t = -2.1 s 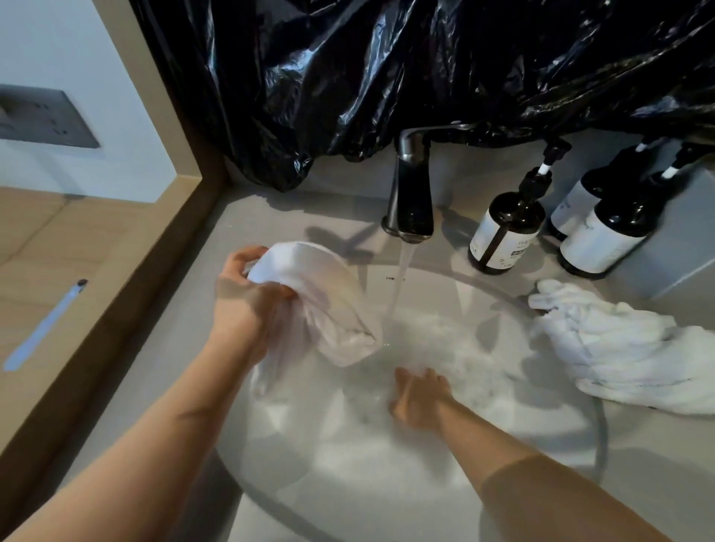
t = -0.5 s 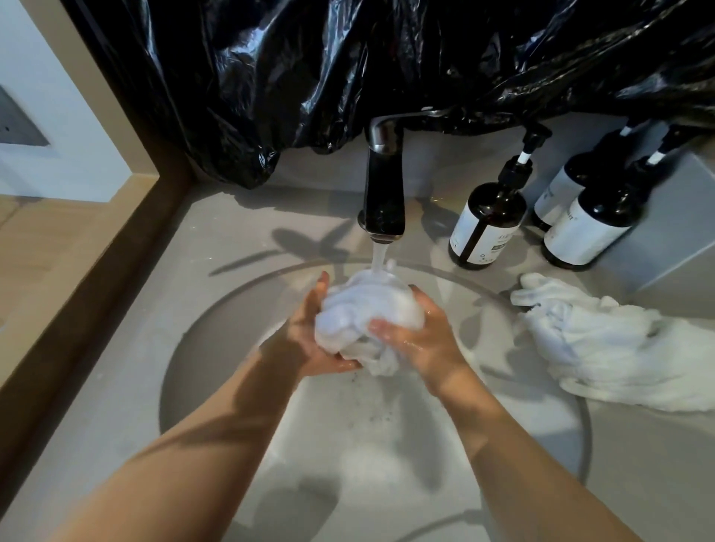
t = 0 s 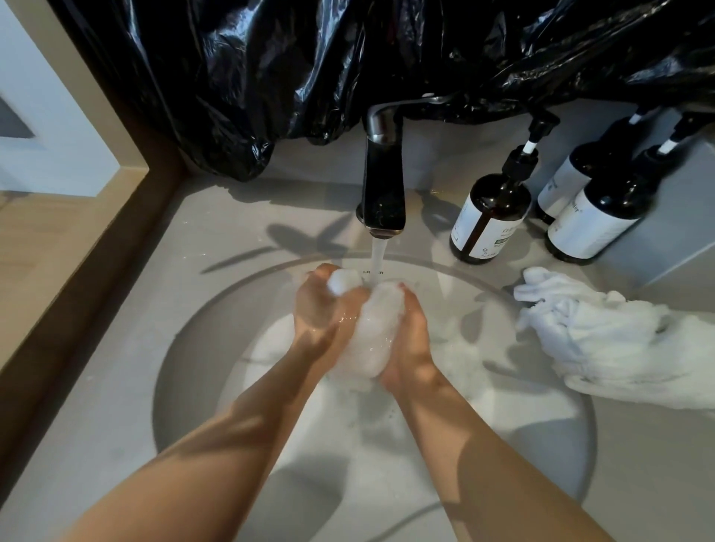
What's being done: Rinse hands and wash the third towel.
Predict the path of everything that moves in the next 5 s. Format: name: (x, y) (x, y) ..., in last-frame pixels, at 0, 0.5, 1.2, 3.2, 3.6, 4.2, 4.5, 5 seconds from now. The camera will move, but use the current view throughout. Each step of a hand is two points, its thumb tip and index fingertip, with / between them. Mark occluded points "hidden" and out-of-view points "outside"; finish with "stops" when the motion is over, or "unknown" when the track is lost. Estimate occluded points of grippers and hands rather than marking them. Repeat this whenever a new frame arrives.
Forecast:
wet white towel: (369, 327) (367, 319) (357, 293) (365, 330) (370, 319) (405, 270) (378, 302) (367, 299)
left hand: (375, 286)/(359, 285) (344, 275)/(346, 278) (320, 273)/(327, 283) (347, 260)/(375, 272) (338, 288)/(343, 271) (327, 318)/(309, 303) (342, 273)/(337, 253) (366, 299)/(373, 270)

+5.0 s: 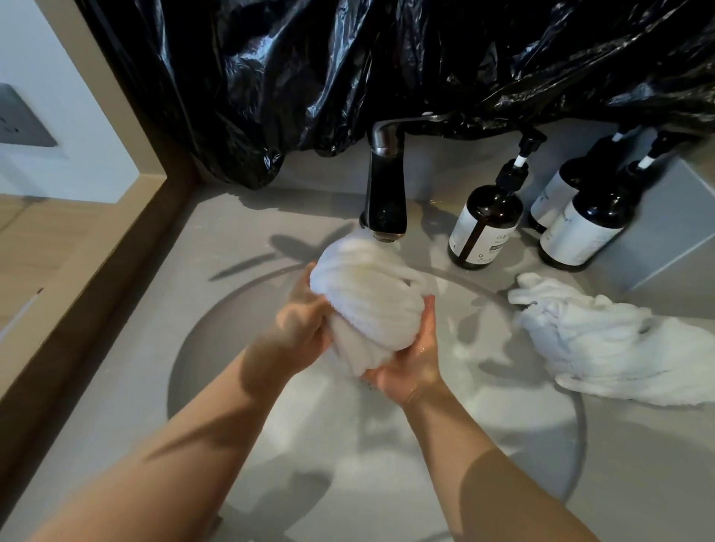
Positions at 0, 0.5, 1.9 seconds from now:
wet white towel: (369, 300) (367, 316) (370, 329)
left hand: (370, 297)/(375, 272) (311, 284)/(362, 333) (352, 314)/(350, 265)
right hand: (425, 289)/(367, 292) (378, 289)/(392, 278) (401, 282)/(363, 308)

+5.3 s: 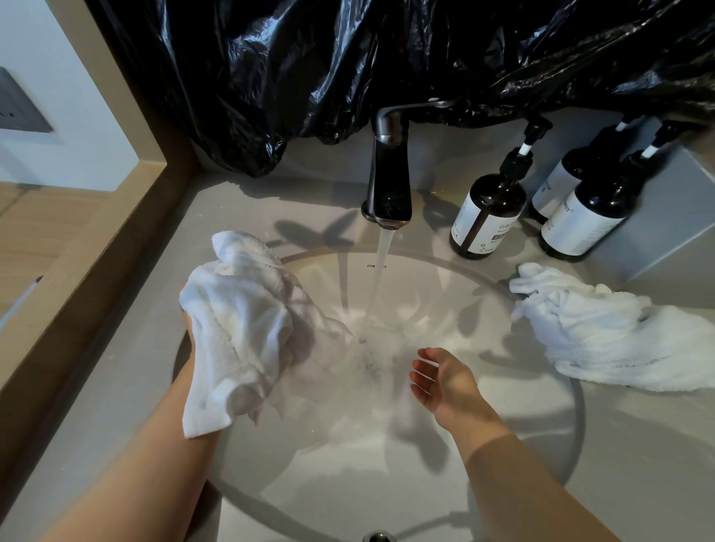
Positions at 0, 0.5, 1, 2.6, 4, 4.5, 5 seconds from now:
wet white towel: hidden hidden (380, 321) (321, 323) (350, 361) (366, 350) (368, 340)
right hand: (425, 354)/(415, 354) (423, 351)/(413, 352) (409, 321)/(400, 306) (363, 255)/(356, 273) (375, 259)/(379, 253) (378, 259)/(387, 242) (407, 271)/(402, 268)

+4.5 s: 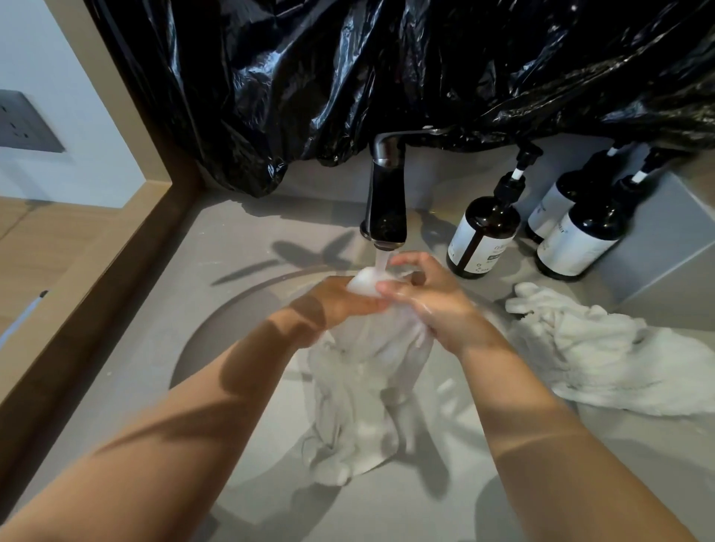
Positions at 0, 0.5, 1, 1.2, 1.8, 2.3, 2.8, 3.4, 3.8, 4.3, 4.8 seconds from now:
wet white towel: (363, 369) (365, 358) (362, 384) (361, 370) (378, 353) (363, 369) (362, 371) (364, 372) (369, 375) (362, 377) (365, 366)
left hand: (391, 306)/(390, 291) (373, 294)/(368, 276) (367, 287)/(383, 294) (363, 292)/(376, 286) (360, 269)/(370, 279) (367, 270)/(390, 296) (357, 264)/(371, 274) (371, 291)/(390, 295) (369, 292)/(373, 305) (387, 310)/(386, 314) (343, 273)/(360, 289)
right hand: (376, 278)/(385, 261) (405, 290)/(400, 287) (380, 276)/(384, 290) (374, 320)/(388, 309) (429, 270)/(437, 261) (366, 290)/(367, 280) (359, 308)/(362, 300) (389, 309)/(392, 283) (395, 303)/(406, 277) (385, 291)/(384, 295) (378, 289)/(379, 294)

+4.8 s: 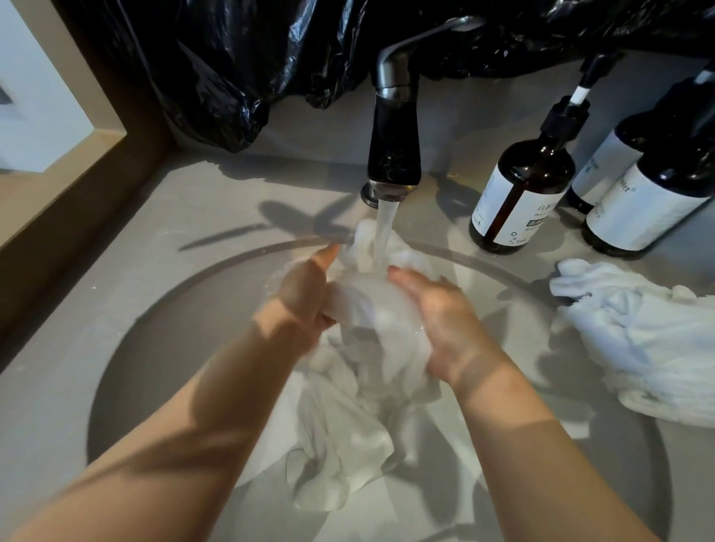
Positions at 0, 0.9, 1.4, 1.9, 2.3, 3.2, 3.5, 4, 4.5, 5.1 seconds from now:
wet white towel: (363, 363) (362, 370) (352, 409) (360, 378) (361, 377) (364, 375) (346, 364) (379, 368) (367, 357) (361, 352)
left hand: (337, 246)/(358, 267) (357, 252)/(355, 275) (339, 265)/(378, 274) (367, 269)/(386, 278) (350, 271)/(371, 292) (391, 258)/(388, 283) (320, 238)/(363, 254) (311, 295)/(309, 312) (368, 316)/(375, 294) (357, 261)/(354, 264)
right hand: (380, 265)/(382, 274) (379, 279)/(388, 282) (346, 279)/(346, 293) (399, 270)/(362, 284) (373, 292)/(377, 274) (406, 265)/(377, 267) (328, 328)/(331, 310) (391, 335)/(411, 320) (381, 329)/(393, 262) (379, 308)/(396, 269)

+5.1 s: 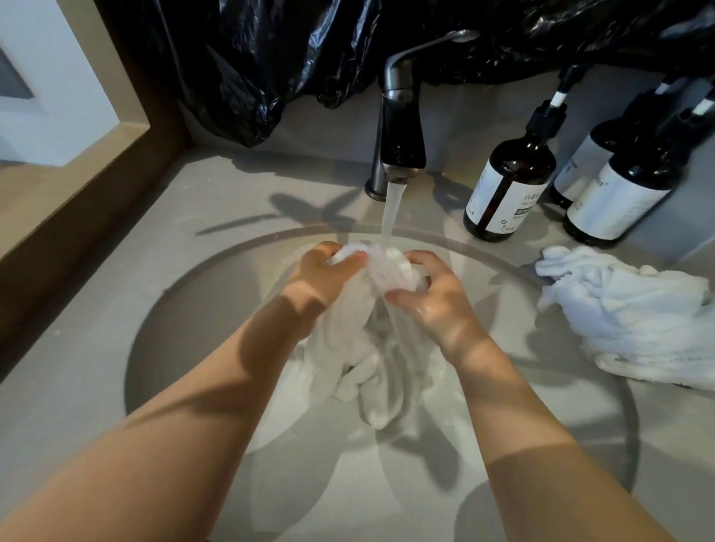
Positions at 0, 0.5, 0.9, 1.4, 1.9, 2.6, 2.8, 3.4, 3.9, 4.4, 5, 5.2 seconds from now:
wet white towel: (366, 330) (373, 315) (412, 248) (369, 266) (403, 271) (363, 277) (382, 279) (390, 315) (370, 371) (362, 363) (375, 380) (369, 378)
left hand: (363, 246)/(359, 250) (373, 256)/(381, 234) (410, 319)/(390, 262) (334, 252)/(339, 255) (351, 264)/(378, 268) (359, 241)/(358, 240) (347, 247)/(364, 247) (390, 261)/(378, 281) (336, 314)/(337, 306) (353, 298)/(345, 306) (362, 345)/(354, 336) (365, 346)/(358, 315)
right hand: (383, 289)/(398, 254) (383, 231)/(386, 234) (480, 192)/(431, 184) (434, 244)/(369, 265) (453, 237)/(429, 236) (370, 277)/(389, 242) (404, 250)/(417, 238) (429, 255)/(427, 274) (368, 353)/(379, 319) (378, 326)/(381, 342) (370, 371)/(385, 318) (368, 368)/(386, 339)

